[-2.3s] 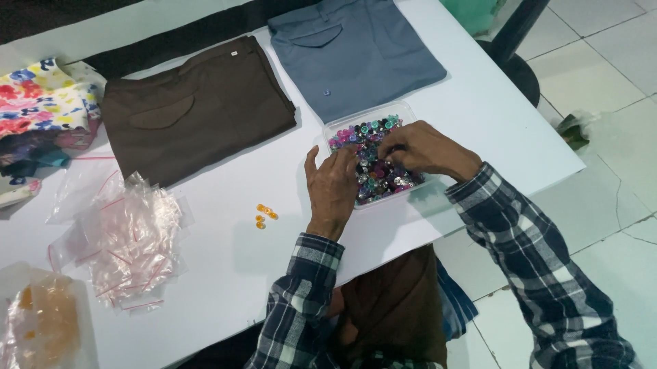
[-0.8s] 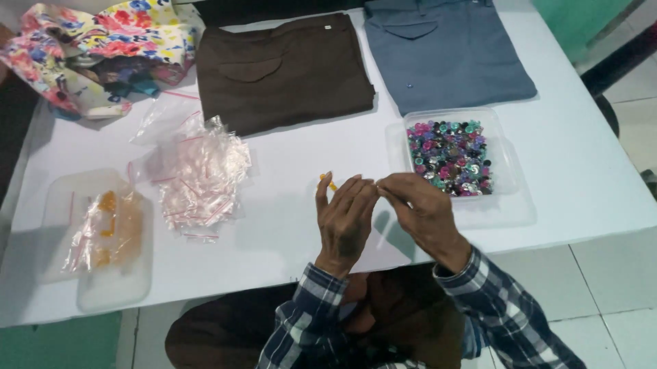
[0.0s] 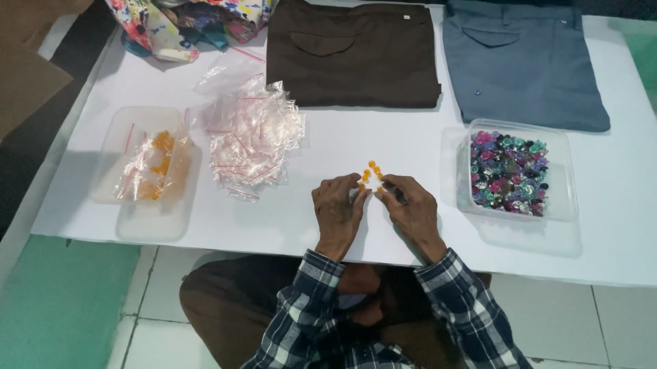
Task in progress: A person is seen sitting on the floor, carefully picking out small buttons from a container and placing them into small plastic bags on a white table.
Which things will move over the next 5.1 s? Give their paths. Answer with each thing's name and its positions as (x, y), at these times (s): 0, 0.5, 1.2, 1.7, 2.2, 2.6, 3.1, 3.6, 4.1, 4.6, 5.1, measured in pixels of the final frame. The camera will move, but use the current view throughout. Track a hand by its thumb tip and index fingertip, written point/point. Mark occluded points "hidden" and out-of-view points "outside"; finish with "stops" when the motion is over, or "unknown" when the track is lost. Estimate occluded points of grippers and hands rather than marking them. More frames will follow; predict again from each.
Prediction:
left hand: (367, 190)/(360, 179) (366, 192)/(359, 179) (363, 192)/(359, 179) (363, 191)/(361, 178) (364, 191)/(361, 179) (367, 192)/(364, 181) (372, 190)/(367, 179) (372, 191)/(367, 179) (375, 190)/(370, 179) (484, 184)/(493, 177) (473, 174)/(486, 170)
right hand: (378, 191)/(384, 178) (377, 196)/(382, 182) (380, 196)/(388, 178) (380, 194)/(389, 177) (381, 193)/(388, 180) (383, 193)/(391, 178) (387, 192)/(394, 177) (388, 192)/(390, 179) (389, 191)/(391, 178) (513, 170)/(501, 165) (541, 190)/(526, 185)

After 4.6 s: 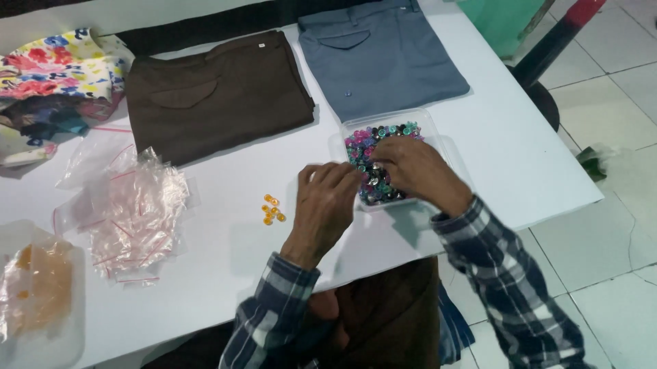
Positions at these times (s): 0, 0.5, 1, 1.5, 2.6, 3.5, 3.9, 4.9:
single orange button: hidden hidden hidden hidden hidden (386, 145) (381, 134) (370, 128)
left hand: (357, 184)/(363, 174) (355, 174)/(367, 165) (357, 170)/(370, 147) (362, 173)/(371, 167) (360, 168)/(371, 158) (392, 146)/(391, 143) (377, 142)/(380, 136) (370, 136)/(372, 126)
right hand: (378, 161)/(369, 159) (416, 168)/(406, 167) (390, 154)/(384, 153) (414, 142)/(396, 145) (407, 145)/(403, 144) (430, 165)/(420, 169) (404, 151)/(402, 149) (394, 184)/(386, 186)

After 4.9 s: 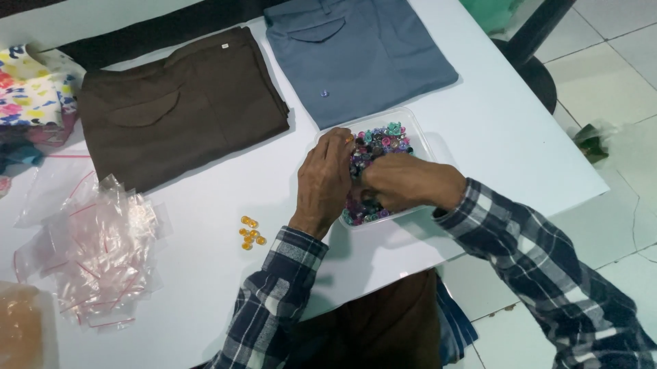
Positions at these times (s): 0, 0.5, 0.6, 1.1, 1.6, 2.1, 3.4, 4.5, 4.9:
single orange button: (349, 138) (345, 137) (344, 139) hidden hidden hidden hidden (326, 176) (226, 253)
left hand: (349, 148)/(352, 136) (345, 147)/(346, 132) (344, 148)/(347, 132) (344, 149)/(344, 133) (348, 156)/(348, 146) (348, 158)/(348, 149) (351, 160)/(350, 149) (328, 186)/(322, 171) (226, 257)/(221, 251)
right hand: (382, 196)/(373, 197) (382, 196)/(377, 196) (384, 178)/(379, 178) (379, 174)/(370, 178) (370, 175)/(357, 171) (374, 202)/(373, 199) (354, 198)/(369, 197) (342, 181)/(329, 170) (235, 255)/(221, 241)

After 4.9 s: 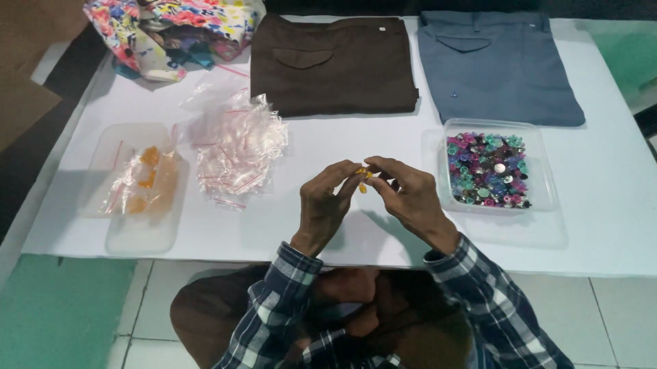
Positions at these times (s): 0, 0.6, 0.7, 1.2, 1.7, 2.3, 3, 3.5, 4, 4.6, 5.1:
small clear zip bag: hidden hidden hidden hidden hidden hidden hidden hidden (219, 133) (220, 125) (244, 126)
single orange button: (363, 172) (349, 182) hidden hidden hidden hidden hidden hidden hidden hidden hidden
left hand: (361, 175)/(363, 168) (346, 188)/(349, 182) (344, 188)/(348, 179) (347, 191)/(349, 175) (349, 192)/(352, 174) (350, 196)/(349, 177) (252, 169)/(249, 158) (213, 172)/(190, 149) (218, 173)/(202, 148) (214, 157)/(202, 146) (251, 128)/(246, 125)
right hand: (367, 178)/(364, 162) (350, 193)/(353, 176) (352, 194)/(356, 168) (349, 196)/(349, 169) (359, 199)/(357, 167) (358, 199)/(358, 168) (285, 169)/(278, 158) (217, 150)/(199, 136) (216, 131)/(216, 130) (222, 123)/(219, 120) (253, 132)/(251, 129)

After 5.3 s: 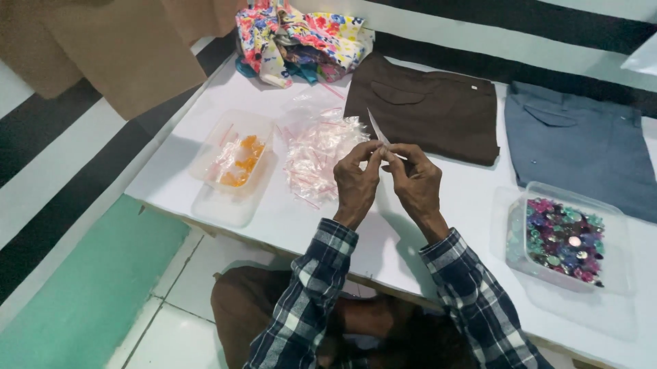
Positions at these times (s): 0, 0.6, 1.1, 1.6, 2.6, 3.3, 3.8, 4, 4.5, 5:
small clear zip bag: (379, 133) (434, 154) (446, 172) (439, 161) (448, 188) (417, 194) (418, 195) (414, 200) (413, 197) (410, 195)
left hand: (383, 149)/(384, 144) (424, 174)/(427, 166) (443, 180)/(436, 143) (433, 168)/(430, 169) (439, 198)/(440, 194) (407, 191)/(413, 191) (408, 185)/(411, 187) (408, 187)/(411, 187) (407, 186)/(410, 184) (401, 185)/(406, 181)
right hand: (387, 154)/(385, 150) (443, 171)/(442, 166) (455, 172)/(448, 164) (446, 170)/(445, 159) (464, 191)/(454, 188) (431, 220)/(428, 204) (427, 229)/(424, 218) (428, 228)/(423, 220) (424, 223)/(423, 215) (421, 220)/(420, 212)

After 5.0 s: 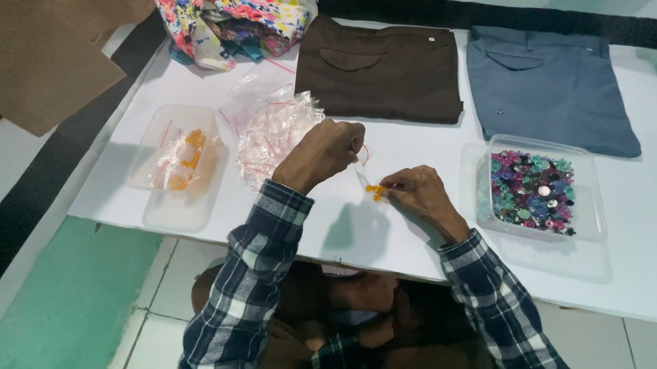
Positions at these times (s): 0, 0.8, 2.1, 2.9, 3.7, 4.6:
small orange buttons: (377, 192) (346, 199) stops
left hand: (351, 158)/(355, 153) (357, 159)/(368, 134) (361, 157)/(365, 151) (367, 157)/(371, 153) (360, 154)/(361, 152) (365, 153)/(367, 153)
right hand: (382, 191)/(381, 182) (383, 155)/(378, 146) (407, 184)/(402, 175) (389, 154)/(385, 145) (391, 185)/(389, 175) (384, 155)/(381, 142)

